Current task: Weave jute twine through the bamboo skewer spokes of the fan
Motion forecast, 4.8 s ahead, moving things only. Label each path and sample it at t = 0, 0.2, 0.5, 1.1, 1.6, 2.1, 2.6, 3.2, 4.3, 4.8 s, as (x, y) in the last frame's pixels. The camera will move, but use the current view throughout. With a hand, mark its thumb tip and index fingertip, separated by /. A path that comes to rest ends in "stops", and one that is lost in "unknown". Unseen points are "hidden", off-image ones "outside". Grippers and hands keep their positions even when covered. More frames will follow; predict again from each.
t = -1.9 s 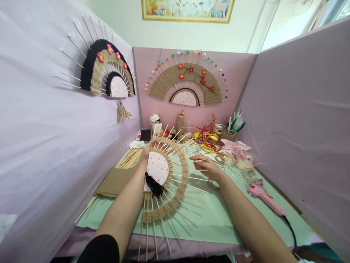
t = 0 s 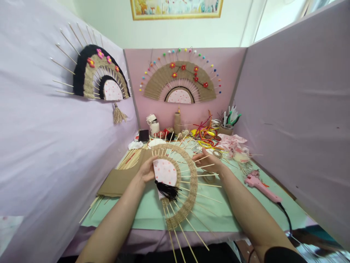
woven skewer fan with black tassel: (174, 178) (176, 173) (180, 165) (178, 167) (175, 160) (174, 158) (173, 156) stops
jute twine strand: hidden (197, 154) (203, 149) (212, 149) (207, 150) (201, 152) (204, 150) (210, 147) (201, 155) (201, 154)
left hand: (161, 156)/(167, 157) (165, 160)/(168, 157) (168, 153)/(172, 150) (167, 154)/(170, 153) (164, 152)/(167, 149) (162, 152)/(165, 148) stops

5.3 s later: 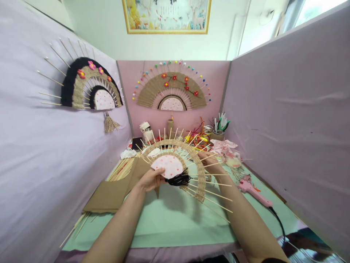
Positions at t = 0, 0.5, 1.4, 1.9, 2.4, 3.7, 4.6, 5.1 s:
woven skewer fan with black tassel: (174, 160) (165, 152) (166, 155) (165, 152) (164, 150) (161, 150) (157, 148) (156, 146)
jute twine strand: (199, 155) (204, 154) (210, 149) (206, 152) hidden (200, 151) (206, 147) (200, 150)
left hand: (165, 169)/(168, 165) (159, 164)/(161, 159) (159, 164)/(161, 159) (158, 162)/(159, 158) (159, 163)/(160, 159) (158, 161)/(159, 156) (154, 159)/(154, 152) (151, 158)/(151, 153)
right hand: (197, 152)/(200, 159) (206, 148)/(204, 149) (212, 145)/(211, 146) (213, 144)/(206, 146) unknown

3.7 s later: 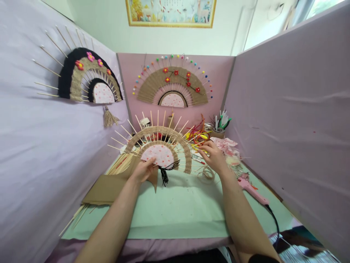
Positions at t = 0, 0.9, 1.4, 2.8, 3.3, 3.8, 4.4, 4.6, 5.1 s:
woven skewer fan with black tassel: (160, 147) (156, 144) (155, 143) (153, 141) (154, 142) (152, 141) (153, 142) (151, 140) (150, 140)
jute twine strand: (199, 149) (205, 145) (199, 148) (192, 156) (190, 160) (207, 148) (192, 167) (192, 167) (195, 161)
left hand: (156, 158)/(157, 153) (152, 156)/(153, 149) (149, 155)/(150, 149) (148, 154)/(148, 147) (148, 154)/(149, 147) (149, 154)/(149, 148) (152, 154)/(152, 149) (150, 153)/(150, 149) (146, 152)/(147, 146)
right hand: (199, 151)/(197, 149) (207, 146)/(207, 139) (205, 148)/(202, 143) (194, 149)/(194, 151) (189, 160)/(190, 159) (206, 147)/(207, 144) (173, 159)/(173, 158) (168, 168)/(168, 168) (195, 161)/(197, 165)

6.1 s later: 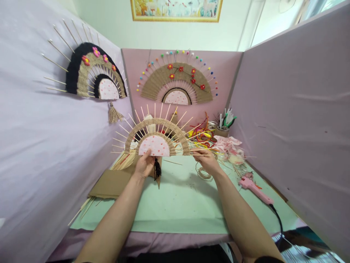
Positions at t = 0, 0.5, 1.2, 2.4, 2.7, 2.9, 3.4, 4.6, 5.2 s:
jute twine strand: (194, 156) (201, 151) (200, 149) (193, 155) (193, 155) (193, 155) (196, 153) (186, 164) (193, 158)
right hand: (194, 152)/(190, 152) (202, 150)/(199, 150) (204, 149)/(198, 148) (193, 154)/(189, 153) (192, 156)/(187, 152) (193, 155)/(188, 152) (198, 153)/(193, 151) (187, 164)/(186, 166) (193, 156)/(192, 158)

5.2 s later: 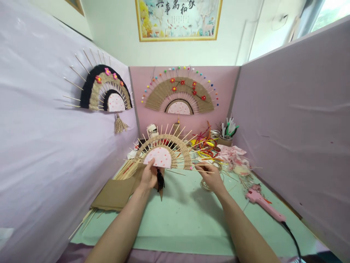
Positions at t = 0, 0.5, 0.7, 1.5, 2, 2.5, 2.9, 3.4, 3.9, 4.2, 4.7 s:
woven skewer fan with black tassel: (163, 150) (164, 152) (166, 155) (172, 160) (181, 151) (167, 151) (163, 152) (171, 155) (167, 153) (165, 153) (165, 152)
jute twine strand: (196, 168) (199, 166) (198, 167) (192, 178) (198, 177) (195, 178) (184, 185) (199, 168) (201, 172) (207, 180) (210, 174)
left hand: (155, 158)/(158, 154) (157, 159)/(158, 155) (159, 160)/(160, 157) (163, 161)/(164, 159) (184, 165)/(188, 167) (178, 161)/(184, 158) (177, 159)/(184, 158) (182, 165)/(189, 162) (179, 164)/(186, 163) stops
right hand: (196, 166)/(196, 168) (199, 164)/(198, 166) (197, 164)/(197, 166) (192, 172)/(186, 171) (195, 169)/(189, 165) (197, 177)/(195, 182) (184, 184)/(183, 190) (198, 165)/(196, 166) (202, 171)/(200, 174) (209, 181)/(208, 183) (211, 173)/(211, 175)

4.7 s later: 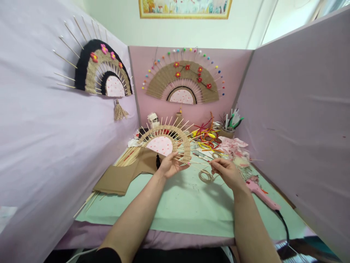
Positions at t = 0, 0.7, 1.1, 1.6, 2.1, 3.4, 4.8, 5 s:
woven skewer fan with black tassel: (165, 141) (181, 149) (178, 146) (175, 143) (171, 141) (185, 150) (191, 153) (188, 151)
jute twine strand: (211, 164) (209, 161) (209, 161) (214, 158) (217, 161) (212, 161) (216, 160) (215, 160)
left hand: (178, 152)/(184, 153) (191, 167)/(200, 166) (189, 166)/(199, 163) (183, 162)/(191, 158) (182, 160)/(189, 157) (185, 170)/(196, 158) (183, 174)/(198, 165) (182, 172)/(196, 162)
right hand: (212, 163)/(210, 165) (207, 158)/(205, 160) (209, 158)/(207, 159) (214, 159)/(214, 158) (217, 160)/(218, 161) (211, 159)/(213, 161) (213, 159)/(213, 160) (215, 157)/(214, 158)

